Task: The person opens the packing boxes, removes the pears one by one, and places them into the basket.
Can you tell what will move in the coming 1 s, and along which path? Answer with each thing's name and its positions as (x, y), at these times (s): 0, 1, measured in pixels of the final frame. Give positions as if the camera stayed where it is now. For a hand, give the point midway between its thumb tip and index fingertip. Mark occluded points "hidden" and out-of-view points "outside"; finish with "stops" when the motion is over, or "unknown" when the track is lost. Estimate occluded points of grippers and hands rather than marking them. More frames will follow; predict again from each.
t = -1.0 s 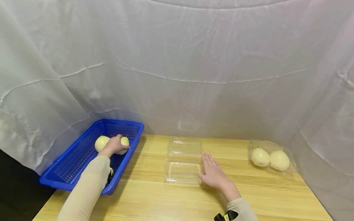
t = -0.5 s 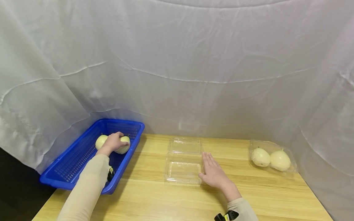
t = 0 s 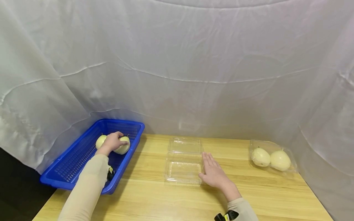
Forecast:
left hand: (126, 139) (120, 130)

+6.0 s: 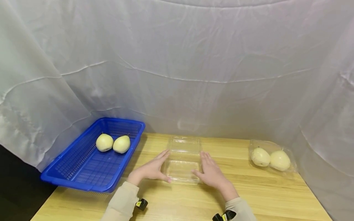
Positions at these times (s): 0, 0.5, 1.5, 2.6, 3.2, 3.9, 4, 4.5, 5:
clear plastic clamshell box: (183, 163) (178, 163) (162, 159) (160, 157) stops
clear plastic clamshell box: (272, 157) (272, 157) (272, 157) (272, 157) (272, 157) (271, 157) (270, 156) (262, 156) (245, 156)
pale yellow pear: (261, 157) (261, 157) (261, 157) (261, 157) (261, 157) (261, 157) (259, 157) (251, 158) (236, 159)
pale yellow pear: (280, 160) (280, 160) (280, 160) (280, 160) (280, 160) (280, 160) (278, 159) (269, 159) (253, 158)
left hand: (172, 166) (165, 164) (151, 161) (174, 143) (206, 137) (230, 147) (230, 147) (228, 152) (222, 153)

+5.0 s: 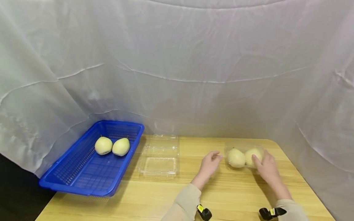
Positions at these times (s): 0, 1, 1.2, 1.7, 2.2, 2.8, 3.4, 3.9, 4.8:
clear plastic clamshell box: (245, 155) (224, 158) (220, 159) (219, 160) stops
pale yellow pear: (236, 158) (216, 162) (213, 163) (211, 163) (208, 162) stops
pale yellow pear: (253, 157) (232, 159) (230, 160) (227, 160) stops
left hand: (222, 153) (209, 153) (206, 154) (202, 155) (202, 155) (201, 155) (201, 156) stops
right hand: (261, 153) (239, 153) (236, 154) (237, 150) (222, 162) (208, 175) (210, 172) stops

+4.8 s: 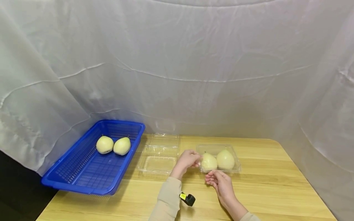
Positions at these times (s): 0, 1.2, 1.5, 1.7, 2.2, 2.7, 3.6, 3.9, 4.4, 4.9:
left hand: (202, 158) (201, 153) (200, 152) (198, 150) (201, 152) (203, 156) (211, 157) (211, 153) (207, 145) (205, 145)
right hand: (211, 173) (215, 171) (220, 170) (221, 170) (222, 169) (221, 170) stops

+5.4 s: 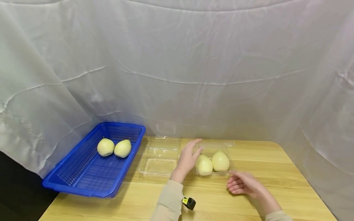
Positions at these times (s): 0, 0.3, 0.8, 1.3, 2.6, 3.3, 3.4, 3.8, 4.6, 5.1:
pale yellow pear: (204, 165) (204, 165) (204, 165) (204, 165) (205, 170) (204, 172) (204, 172) (204, 173) stops
pale yellow pear: (221, 161) (221, 161) (221, 161) (221, 161) (222, 167) (222, 169) (221, 169) (221, 170) (222, 173) (222, 173)
left hand: (203, 142) (200, 140) (197, 142) (196, 144) (194, 149) (194, 151) (194, 152) (194, 154) (195, 157) (195, 159)
right hand: (230, 177) (234, 170) (233, 158) (231, 159) (232, 164) (231, 165) (231, 165) (231, 166) (231, 169) (231, 170)

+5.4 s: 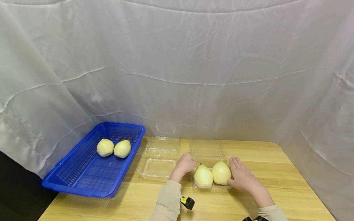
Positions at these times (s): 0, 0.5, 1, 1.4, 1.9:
left hand: (196, 161) (194, 158) (199, 157) (207, 165) (211, 180)

